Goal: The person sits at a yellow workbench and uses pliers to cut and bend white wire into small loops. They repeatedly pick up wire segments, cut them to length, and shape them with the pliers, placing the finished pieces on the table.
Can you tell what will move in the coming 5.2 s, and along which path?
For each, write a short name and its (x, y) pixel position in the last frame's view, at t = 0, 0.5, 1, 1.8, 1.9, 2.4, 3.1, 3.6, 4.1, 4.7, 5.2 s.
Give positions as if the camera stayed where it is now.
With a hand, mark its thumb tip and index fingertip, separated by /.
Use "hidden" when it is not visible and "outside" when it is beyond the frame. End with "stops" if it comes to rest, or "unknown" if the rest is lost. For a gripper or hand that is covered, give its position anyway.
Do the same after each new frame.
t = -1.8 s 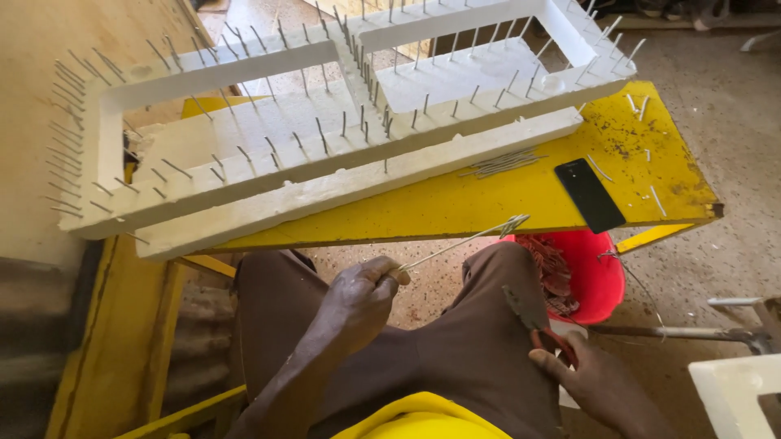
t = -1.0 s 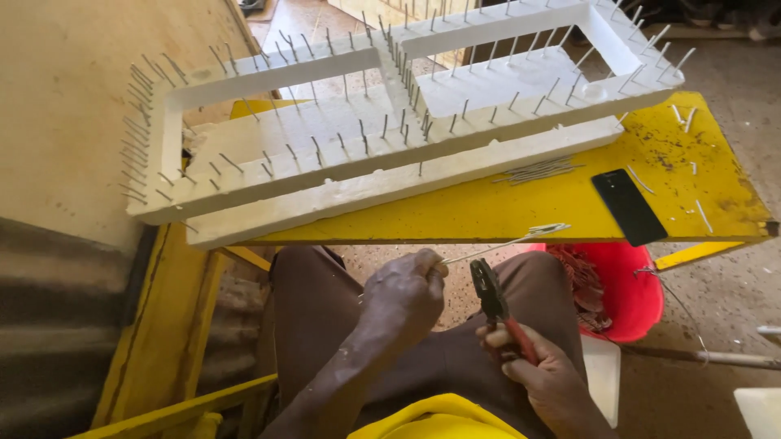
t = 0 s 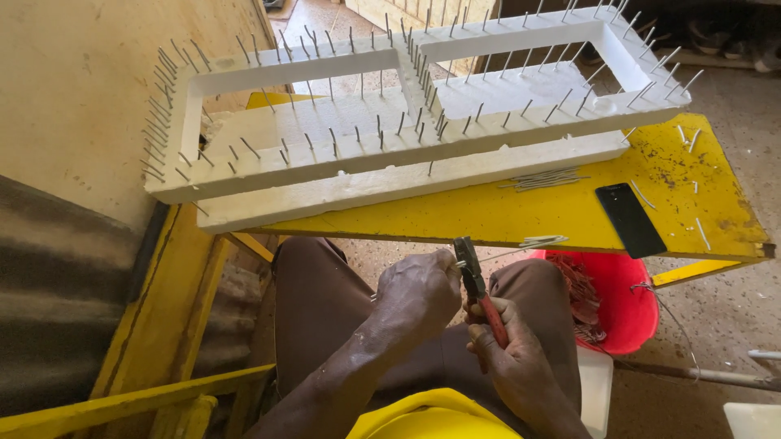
red-handled pliers: (480, 293) (469, 295) (462, 297) (505, 324) (505, 327) (479, 348) (571, 272) (619, 310) (605, 308) (543, 249) (513, 217)
coiled white wire: (520, 248) (519, 237) (511, 231) (520, 239) (520, 238) (494, 233) (530, 287) (572, 305) (563, 304) (484, 279) (478, 257)
bunch of cut wire pieces: (458, 265) (452, 267) (445, 271) (455, 248) (464, 242) (486, 248) (515, 314) hidden hidden hidden hidden
left hand: (453, 262)/(451, 281) (446, 267)/(446, 284) (439, 279)/(441, 283) (451, 251)/(462, 261) (460, 246)/(471, 256) (502, 258)/(495, 279) (510, 315)/(497, 330) (534, 203)/(531, 214) (531, 284)/(528, 305) (456, 296)/(473, 308) (442, 287)/(456, 299)
right hand: (471, 324)/(472, 300) (457, 320)/(448, 315) (451, 314)/(444, 323) (489, 342)/(480, 357) (492, 347)/(483, 361) (489, 374)/(486, 367) (525, 295)/(555, 256) (577, 316)/(584, 323) (563, 313)/(570, 323) (535, 273)/(557, 247) (518, 243)/(525, 214)

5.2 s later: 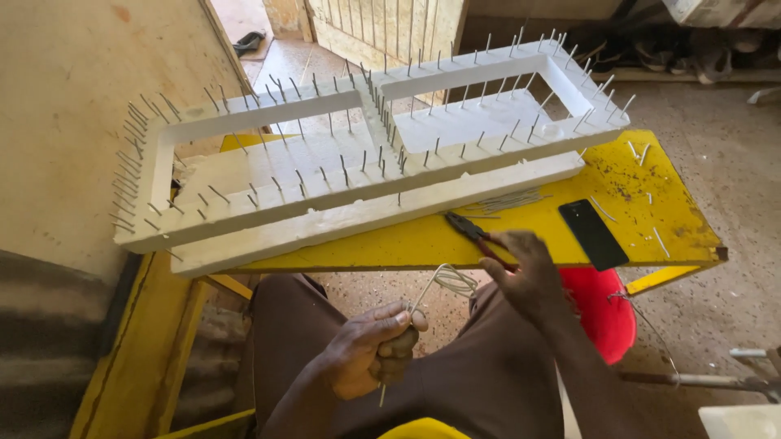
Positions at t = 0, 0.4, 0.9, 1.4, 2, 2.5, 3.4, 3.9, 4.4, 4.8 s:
coiled white wire: (442, 283) (473, 280) (484, 288) (492, 297) (492, 298) (493, 296) (494, 299) (489, 295) (477, 306) (474, 285)
left hand: (409, 315)/(423, 326) (430, 314)/(450, 320) (444, 291)/(452, 261) (446, 311)/(458, 280) (439, 317)/(457, 321) (448, 311)/(463, 285) (435, 338)/(466, 311) (450, 313)/(447, 335) (447, 325)/(436, 343) (443, 313)/(445, 328)
right hand: (484, 264)/(490, 236) (500, 273)/(473, 282) (503, 286)/(483, 279) (506, 283)/(486, 284) (505, 289)/(492, 281) (491, 296)/(476, 289) (490, 299)/(474, 316) (484, 294)/(468, 307) (469, 310)/(461, 332) (463, 294)/(451, 312)

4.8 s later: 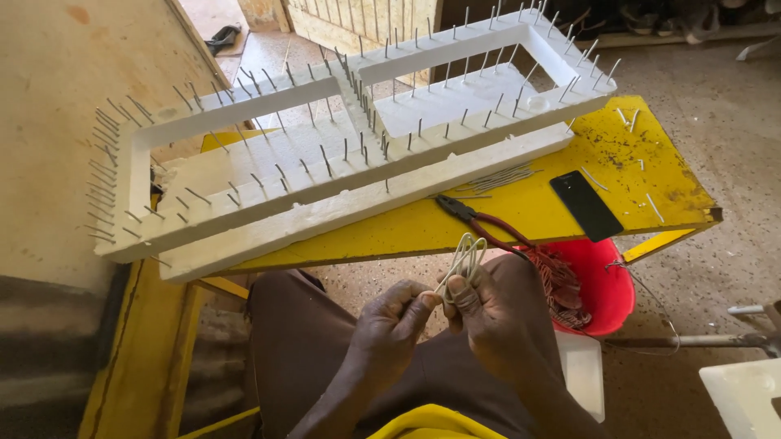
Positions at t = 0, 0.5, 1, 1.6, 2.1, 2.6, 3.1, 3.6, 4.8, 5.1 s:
coiled white wire: (463, 267) (469, 319) (468, 284) (453, 304) (469, 324) (470, 289) (476, 293) (463, 279) (471, 295) (459, 298)
left hand: (433, 298)/(436, 313) (400, 326)/(388, 342) (373, 284)/(389, 285) (426, 300)/(438, 272) (423, 337)/(443, 312) (427, 325)/(441, 283) (423, 339)/(452, 299) (420, 318)/(433, 287) (395, 327)/(415, 338) (404, 343)/(425, 356)
right hand: (451, 277)/(441, 296) (480, 345)/(504, 356) (498, 289)/(481, 277) (474, 305)/(458, 296) (483, 305)/(461, 313) (481, 275)/(447, 282) (474, 274)/(454, 288) (448, 282)/(448, 311) (533, 244)/(516, 265) (523, 238)/(516, 259)

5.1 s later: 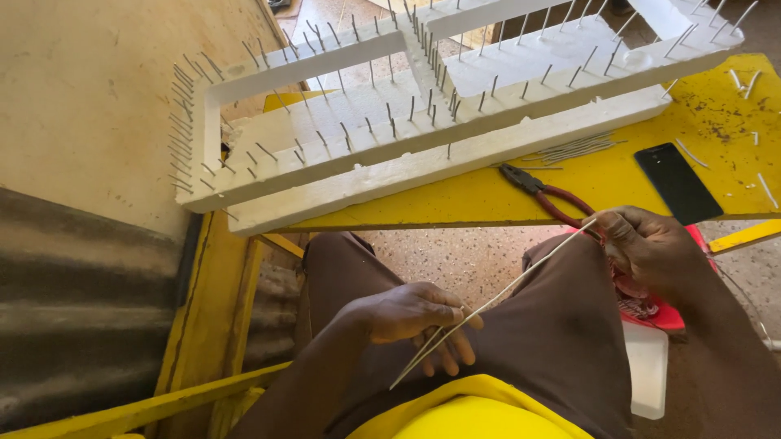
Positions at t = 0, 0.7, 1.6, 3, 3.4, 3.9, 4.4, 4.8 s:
red-handled pliers: (545, 194) (545, 194) (545, 194) (637, 194) (513, 297) (465, 292) stops
coiled white wire: (525, 276) (532, 270) (543, 262) (510, 198) (530, 191) (528, 208) stops
bunch of cut wire pieces: (419, 357) (425, 353) (419, 331) hidden hidden hidden hidden hidden
left hand: (464, 315)/(483, 331) (466, 322)/(479, 344) (452, 312)/(467, 334) (412, 281)/(411, 299) (426, 263)/(432, 277) (435, 266)/(434, 285) stops
right hand: (605, 216)/(592, 239) (616, 213)/(604, 219) (618, 222)/(606, 252) (624, 253)/(620, 246) (505, 329)/(491, 310) (461, 322)/(453, 319) (456, 319)/(455, 315) (460, 319)/(464, 321)

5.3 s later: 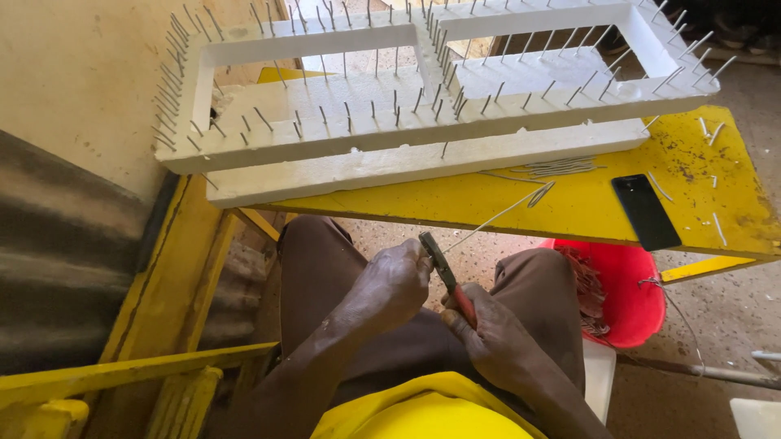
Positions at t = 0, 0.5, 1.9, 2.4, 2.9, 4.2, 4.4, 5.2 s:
red-handled pliers: (449, 282) (450, 281) (451, 319) (457, 320) (561, 272) (586, 270) (586, 273) (568, 277)
coiled white wire: (515, 206) (517, 199) (475, 202) (476, 197) (491, 244) (524, 252) (523, 252) (514, 228)
bunch of cut wire pieces: hidden hidden (442, 262) (444, 251) (433, 294) (433, 314) (433, 314) hidden
left hand: (430, 257)/(425, 273) (431, 258)/(428, 275) (459, 222)/(466, 237) (466, 210)/(476, 223) (477, 255)/(482, 275) (471, 293)/(479, 312) (472, 294)/(479, 311) (460, 273)/(472, 295)
right hand: (444, 312)/(452, 312) (437, 300)/(443, 319) (447, 341)/(473, 358) (455, 344)/(469, 354) (525, 294)/(522, 311) (521, 266)/(540, 275) (519, 272)/(542, 277) (531, 291)/(530, 275)

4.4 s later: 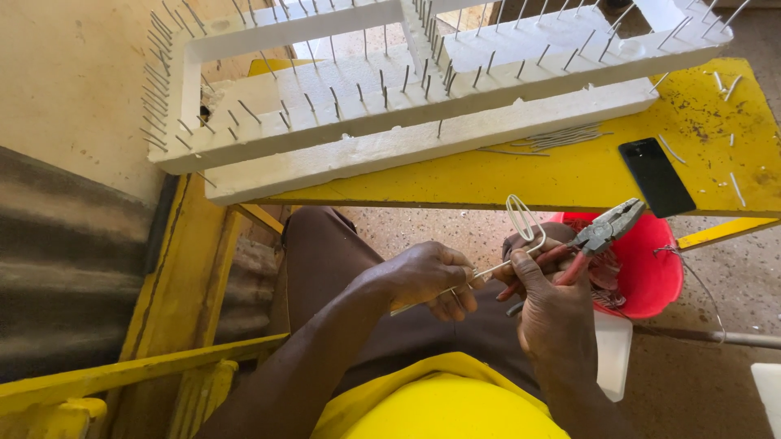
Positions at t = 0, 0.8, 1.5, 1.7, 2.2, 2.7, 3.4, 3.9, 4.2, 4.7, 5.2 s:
red-handled pliers: (586, 246) (567, 251) (492, 283) (482, 273) (475, 271) (472, 263) (476, 275) (464, 299) (467, 302) (526, 191) (534, 184)
coiled white wire: (522, 229) (512, 205) (503, 190) (504, 197) (495, 199) (485, 191) (475, 196) (455, 213) (432, 198) (450, 239) (478, 254)
left hand: (472, 275)/(481, 292) (458, 254)/(472, 277) (446, 242)/(458, 264) (451, 246)/(451, 273) (445, 251)/(442, 271) (445, 244)/(452, 262) (440, 226)/(451, 239) (476, 243)/(460, 258) (471, 232)/(467, 246) (474, 284)/(466, 301) (484, 291)/(487, 312)
right hand: (519, 249)/(544, 253) (533, 269)/(531, 252) (485, 310)/(478, 302) (476, 298)/(469, 299) (468, 293)/(469, 298) (460, 281)/(474, 306) (465, 295)/(480, 315) (466, 316)/(482, 329) (470, 317)/(467, 290) (516, 220)/(540, 198) (496, 214)/(506, 201)

